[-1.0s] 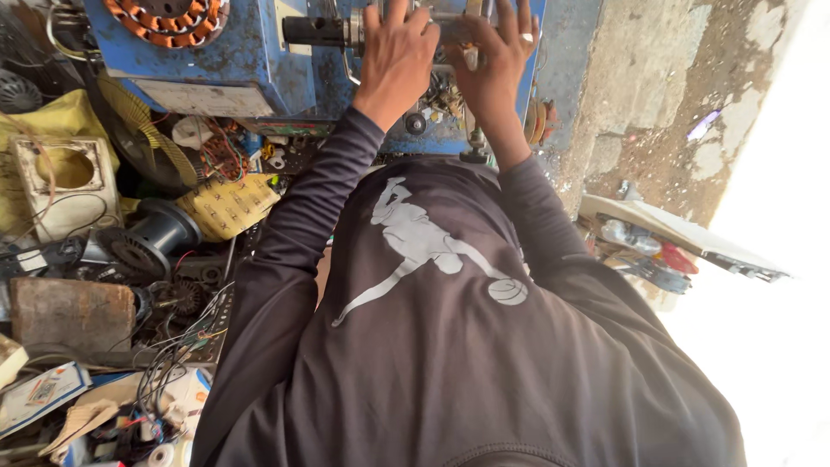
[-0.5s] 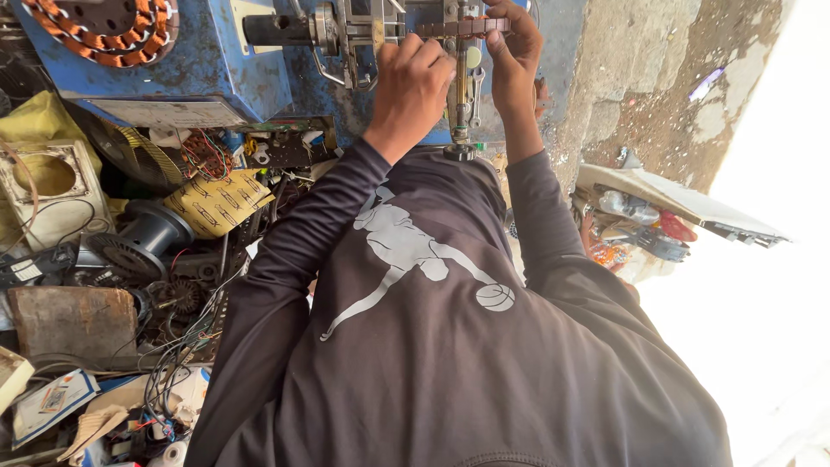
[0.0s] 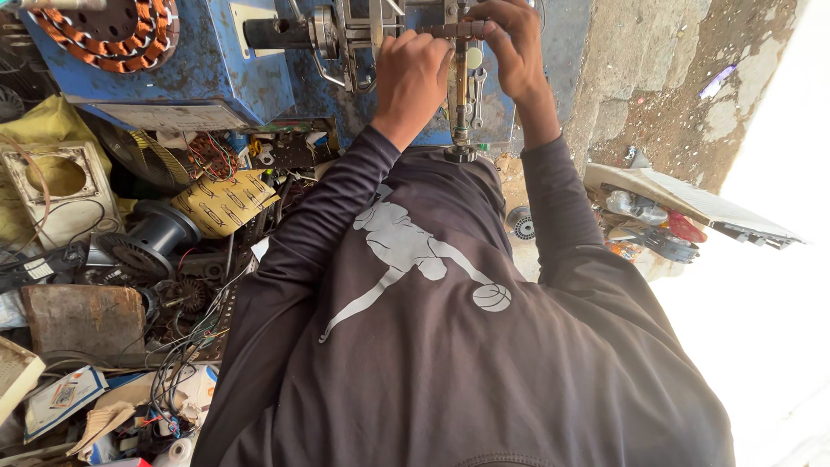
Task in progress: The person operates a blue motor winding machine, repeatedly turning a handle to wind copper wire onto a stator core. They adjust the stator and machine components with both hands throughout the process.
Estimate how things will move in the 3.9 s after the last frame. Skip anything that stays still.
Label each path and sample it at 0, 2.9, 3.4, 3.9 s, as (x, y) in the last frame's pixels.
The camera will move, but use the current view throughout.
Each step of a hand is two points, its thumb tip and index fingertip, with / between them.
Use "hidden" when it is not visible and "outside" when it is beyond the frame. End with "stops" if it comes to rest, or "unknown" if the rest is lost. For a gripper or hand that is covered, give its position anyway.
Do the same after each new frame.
copper-wound stator core on a long shaft: (460, 30) (429, 27) (428, 28) (435, 25)
right hand: (486, 30)/(473, 19) (454, 29)/(450, 11) (448, 31)/(449, 20) (455, 29)/(454, 18)

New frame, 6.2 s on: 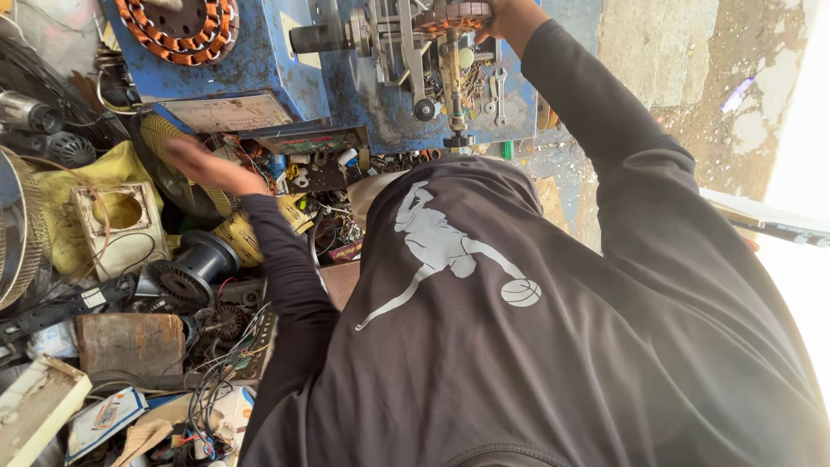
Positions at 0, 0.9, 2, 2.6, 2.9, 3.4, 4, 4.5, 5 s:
left hand: (181, 143)/(176, 138) (151, 77)/(151, 76) (150, 74)/(143, 80) (143, 69)/(143, 65) (139, 68)/(142, 64) (136, 75)/(142, 66) stops

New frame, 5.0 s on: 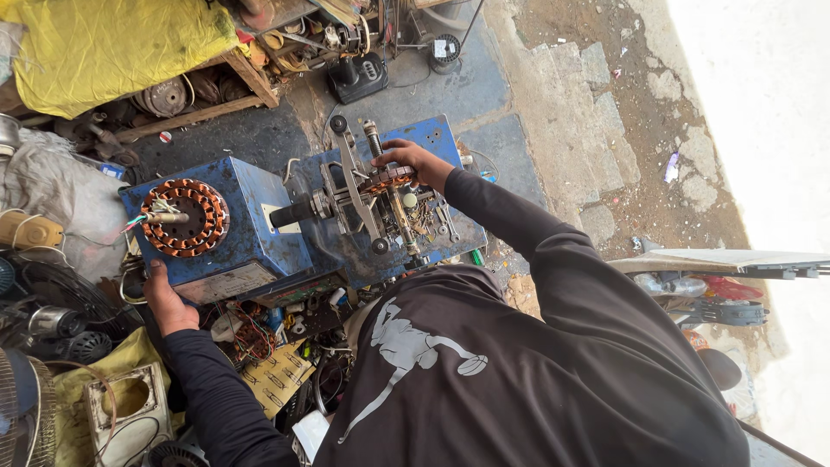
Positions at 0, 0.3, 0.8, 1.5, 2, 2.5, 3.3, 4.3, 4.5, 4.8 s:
left hand: (155, 263)/(163, 253) (155, 265)/(162, 252) (154, 260)/(160, 251) (163, 258)/(164, 255) (162, 258)/(163, 255) (161, 258)/(165, 253) (161, 260)/(168, 249) (198, 202)/(200, 194) (180, 214)/(182, 205) (173, 243)/(162, 223)

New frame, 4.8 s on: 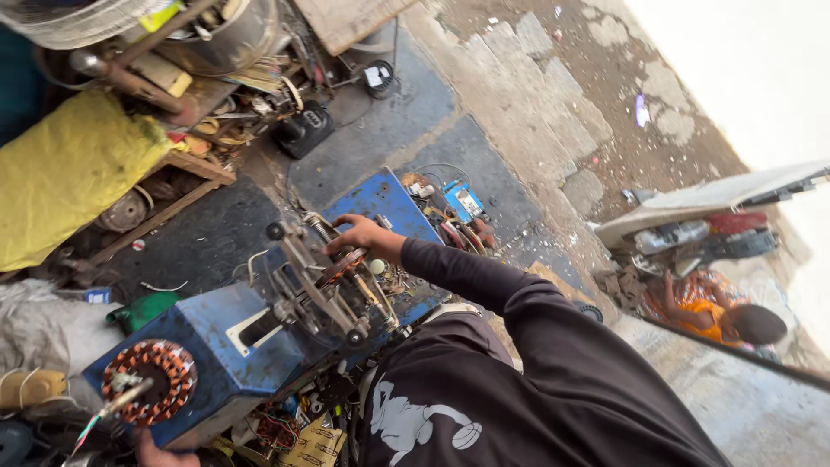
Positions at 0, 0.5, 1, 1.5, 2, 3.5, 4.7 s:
left hand: (135, 424)/(121, 404) (142, 430)/(147, 412) (144, 421)/(147, 409) (145, 418)/(151, 405) stops

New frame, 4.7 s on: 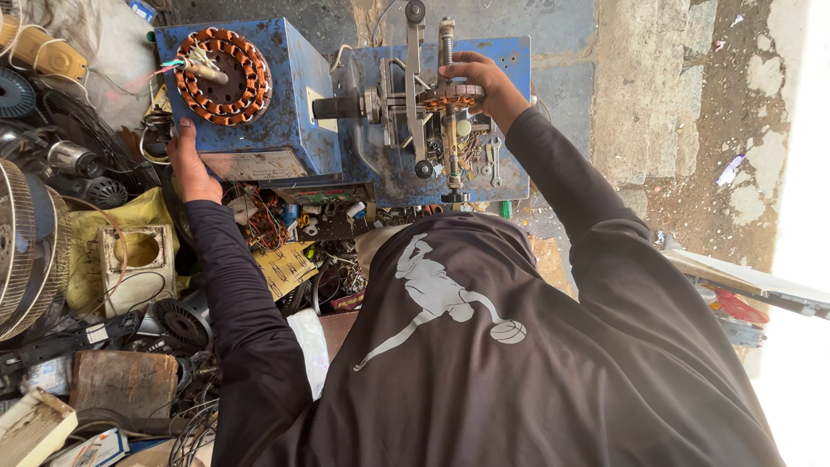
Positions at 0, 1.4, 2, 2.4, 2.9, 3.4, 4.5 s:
copper-wound stator core on a long shaft: (450, 96) (452, 88) (469, 97) (476, 96) (475, 86) (477, 86) (474, 98)
left hand: (185, 124)/(189, 118) (310, 128)/(276, 115) (481, 41)/(482, 25) (448, 43)/(445, 37) (441, 107)/(432, 107) (475, 103)/(469, 111) (467, 58)/(453, 48)
right hand: (444, 71)/(453, 55) (443, 121)/(468, 83) (452, 123)/(474, 89) (469, 115)/(496, 74) (487, 82)/(485, 69) (496, 80)/(483, 76) (456, 134)/(464, 114)

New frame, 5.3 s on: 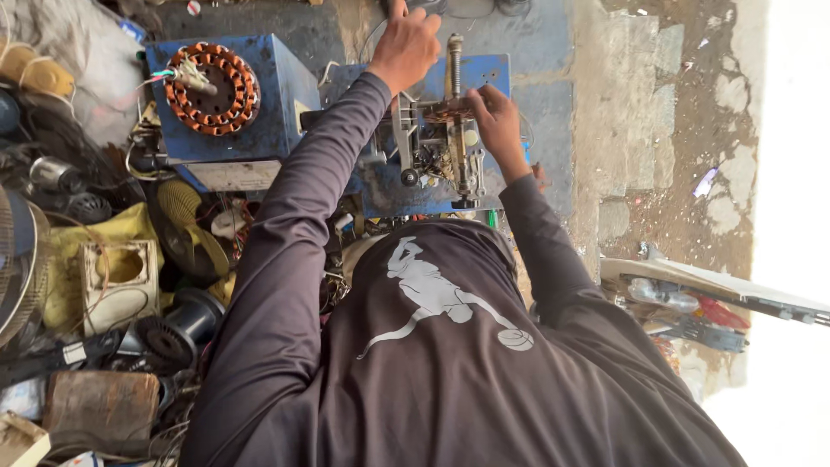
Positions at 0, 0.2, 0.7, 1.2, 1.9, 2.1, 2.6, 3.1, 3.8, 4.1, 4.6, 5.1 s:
copper-wound stator core on a long shaft: (454, 110) (458, 114) (444, 115) (430, 111) (442, 118) (441, 117) (445, 113) (443, 112) (443, 114) (440, 110) stops
metal lever handle with black ball knobs: (398, 106) (398, 116) (401, 122) (406, 125) (402, 107) stops
left hand: (435, 57)/(427, 57) (435, 58)/(424, 54) (425, 48)/(421, 54) (437, 50)/(432, 54) (307, 92)/(297, 70) (50, 157)/(41, 147) (173, 175)/(166, 175) (301, 229)/(295, 226) (354, 212)/(352, 210) (269, 214)/(272, 214) (169, 139)/(174, 132) (173, 139)/(179, 137)
right hand: (475, 94)/(473, 101) (482, 97)/(479, 102) (467, 96)/(459, 98) (432, 108)/(427, 107) (460, 63)/(456, 92) (458, 61)/(450, 92) (455, 59)/(446, 73) (432, 92)/(432, 76) (433, 91)/(438, 73) (431, 88)/(439, 71) (427, 87)/(433, 75) (427, 85)/(432, 76)

